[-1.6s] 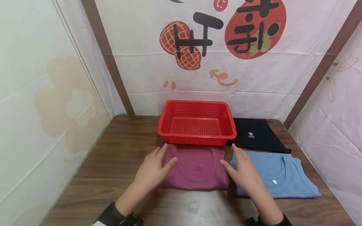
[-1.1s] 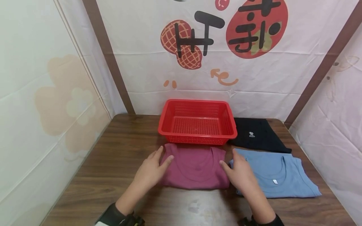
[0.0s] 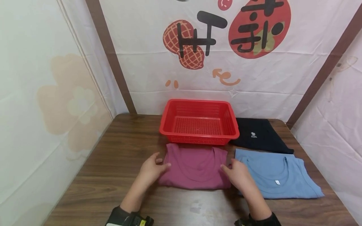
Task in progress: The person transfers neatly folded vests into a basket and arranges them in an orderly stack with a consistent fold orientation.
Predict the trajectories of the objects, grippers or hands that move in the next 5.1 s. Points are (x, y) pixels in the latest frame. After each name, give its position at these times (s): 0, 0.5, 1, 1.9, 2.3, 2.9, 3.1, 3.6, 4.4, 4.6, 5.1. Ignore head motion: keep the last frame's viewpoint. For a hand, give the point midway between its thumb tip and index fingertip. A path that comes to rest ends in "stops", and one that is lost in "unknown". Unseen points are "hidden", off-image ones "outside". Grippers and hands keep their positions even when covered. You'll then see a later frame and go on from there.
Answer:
folded pink vest: (196, 166) (196, 167) (195, 170) (195, 171) (193, 171) (193, 169) (194, 169) (196, 167) (198, 163) (198, 160) (199, 152)
left hand: (156, 157) (159, 164) (162, 169) (162, 165) (163, 163) (163, 160) (164, 159) (164, 159) (162, 155) (161, 153) (161, 143)
right hand: (219, 163) (214, 167) (212, 169) (213, 171) (211, 167) (210, 163) (210, 162) (212, 159) (217, 155) (218, 153) (219, 145)

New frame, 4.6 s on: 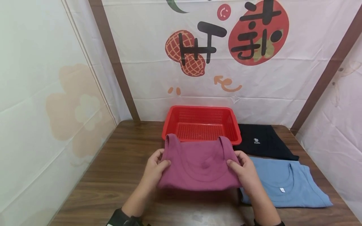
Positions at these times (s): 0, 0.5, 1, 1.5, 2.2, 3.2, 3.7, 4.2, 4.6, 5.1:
folded pink vest: (199, 164) (200, 156) (199, 147) (200, 141) (201, 135) (201, 123) stops
left hand: (163, 157) (162, 148) (162, 140) (164, 134) (168, 128) (169, 116) (171, 114) stops
right hand: (220, 157) (221, 149) (220, 141) (220, 135) (221, 129) (219, 119) stops

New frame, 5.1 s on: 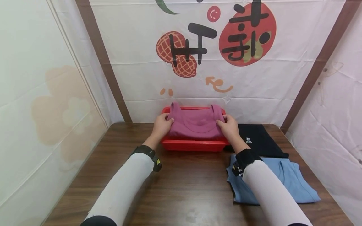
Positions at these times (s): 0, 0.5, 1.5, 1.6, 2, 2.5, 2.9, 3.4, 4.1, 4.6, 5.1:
folded pink vest: (196, 123) (195, 124) (194, 130) (194, 130) (193, 131) stops
left hand: (165, 117) (166, 118) (167, 123) (167, 124) (167, 127) (167, 129) (167, 129) (166, 130) (167, 131) (168, 130) (169, 128)
right hand: (211, 119) (210, 121) (206, 127) (206, 128) (206, 131) (205, 134) (205, 136) (206, 136) (205, 133) (204, 127) (203, 122)

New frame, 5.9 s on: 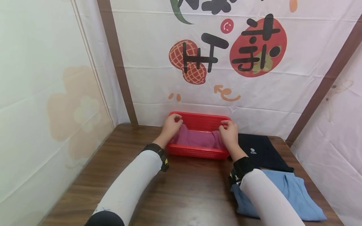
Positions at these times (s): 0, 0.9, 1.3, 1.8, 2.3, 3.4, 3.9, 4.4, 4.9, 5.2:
folded light blue vest: (276, 194) (276, 194) (276, 194) (276, 194) (276, 194) (270, 191) (264, 191) (257, 191) (245, 190) (241, 189)
left hand: (175, 119) (196, 135) (217, 161) (240, 190) (248, 199) (242, 198) (235, 197) (228, 199) (217, 198) (213, 197)
right hand: (213, 124) (218, 140) (235, 149) (266, 169) (281, 192) (277, 203) (271, 202) (265, 202) (254, 201) (250, 200)

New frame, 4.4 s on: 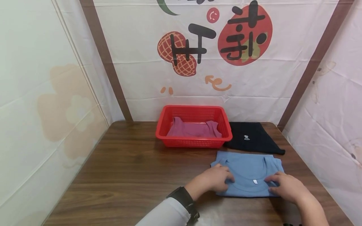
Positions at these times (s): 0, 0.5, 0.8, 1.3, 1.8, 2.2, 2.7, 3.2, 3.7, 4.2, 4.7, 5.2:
folded light blue vest: (249, 175) (239, 174) (235, 174) (230, 174) (221, 174) (212, 174) (202, 174) (195, 173) stops
left hand: (223, 185) (213, 186) (209, 185) (202, 184) (193, 184) (184, 185) (175, 185) (166, 185) (162, 182) (162, 178) (164, 165) (153, 160)
right hand: (259, 185) (249, 185) (244, 185) (238, 184) (230, 184) (222, 184) (213, 183) (205, 183) (201, 181) (203, 181) (207, 170) (219, 166)

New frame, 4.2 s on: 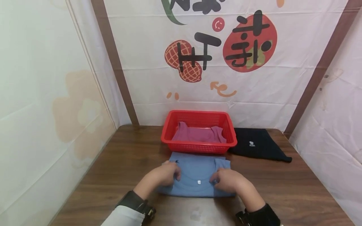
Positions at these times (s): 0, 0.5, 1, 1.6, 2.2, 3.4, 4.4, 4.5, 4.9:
left hand: (166, 180) (168, 168) (158, 162) (162, 166) (164, 169) (165, 172) (165, 167) (165, 166) (166, 163)
right hand: (206, 185) (211, 174) (223, 170) (218, 171) (217, 171) (216, 170) (217, 171) (217, 170) (219, 168)

